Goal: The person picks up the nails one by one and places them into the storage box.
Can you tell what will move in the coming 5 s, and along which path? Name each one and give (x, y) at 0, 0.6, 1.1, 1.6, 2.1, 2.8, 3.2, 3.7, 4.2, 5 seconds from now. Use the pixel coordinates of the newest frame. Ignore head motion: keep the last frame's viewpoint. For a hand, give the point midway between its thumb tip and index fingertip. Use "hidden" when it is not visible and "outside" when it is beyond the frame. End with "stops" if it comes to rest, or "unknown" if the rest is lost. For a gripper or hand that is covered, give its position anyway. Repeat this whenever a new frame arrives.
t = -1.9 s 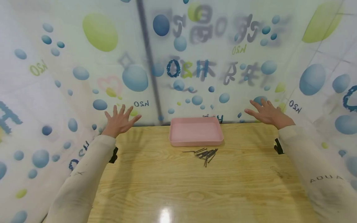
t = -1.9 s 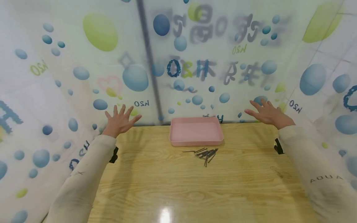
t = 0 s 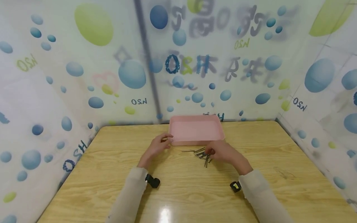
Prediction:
dark metal nail: hidden hidden hidden hidden (206, 146) (207, 134) stops
right hand: (204, 155) (205, 159) (206, 158) (204, 155) (205, 150) (207, 135) stops

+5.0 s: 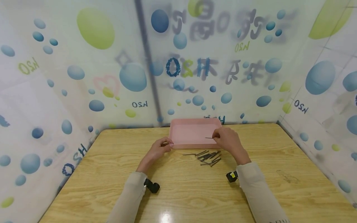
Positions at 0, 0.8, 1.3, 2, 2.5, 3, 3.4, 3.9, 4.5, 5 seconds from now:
dark metal nail: (205, 165) (205, 165) (205, 165) (205, 165) (205, 165) (205, 163) (205, 163) (205, 162) (204, 157) (204, 149)
right hand: (210, 138) (210, 138) (210, 138) (196, 147) (202, 161) (203, 162) (203, 163) (204, 162) (205, 155) (206, 149)

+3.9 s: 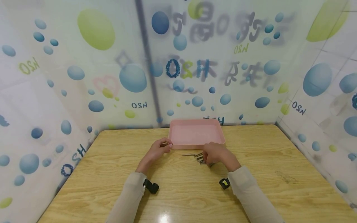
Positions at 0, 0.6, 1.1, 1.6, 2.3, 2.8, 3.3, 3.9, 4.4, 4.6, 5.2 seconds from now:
dark metal nail: (204, 163) (203, 157) (203, 150) (206, 146) (210, 141) (211, 140) (211, 138) (212, 138) hidden hidden hidden
right hand: (204, 163) (204, 156) (205, 150) (204, 147) (210, 140) (211, 139) (211, 138) (211, 138) (209, 141) (208, 144) (203, 157)

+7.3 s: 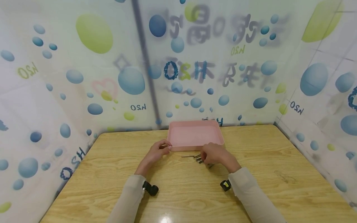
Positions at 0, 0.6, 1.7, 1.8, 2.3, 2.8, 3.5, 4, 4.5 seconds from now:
dark metal nail: hidden hidden hidden hidden (203, 150) (204, 148) (207, 145) (209, 143) (210, 141)
right hand: (201, 162) (202, 160) (203, 156) (203, 155) (204, 153) (205, 150) (206, 146) (210, 143) (212, 142)

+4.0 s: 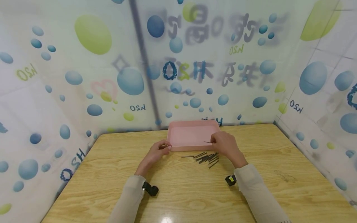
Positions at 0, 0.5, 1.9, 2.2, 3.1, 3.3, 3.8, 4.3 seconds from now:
right hand: (209, 143) (211, 141) (209, 145) (211, 151) (214, 163) stops

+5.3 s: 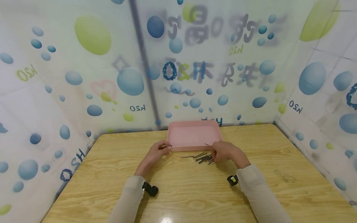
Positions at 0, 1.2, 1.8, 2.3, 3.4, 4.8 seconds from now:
dark metal nail: (212, 162) (212, 156) (212, 150) (211, 146) (211, 142) (211, 136)
right hand: (215, 160) (212, 154) (213, 151) (211, 148) (212, 143) (213, 137)

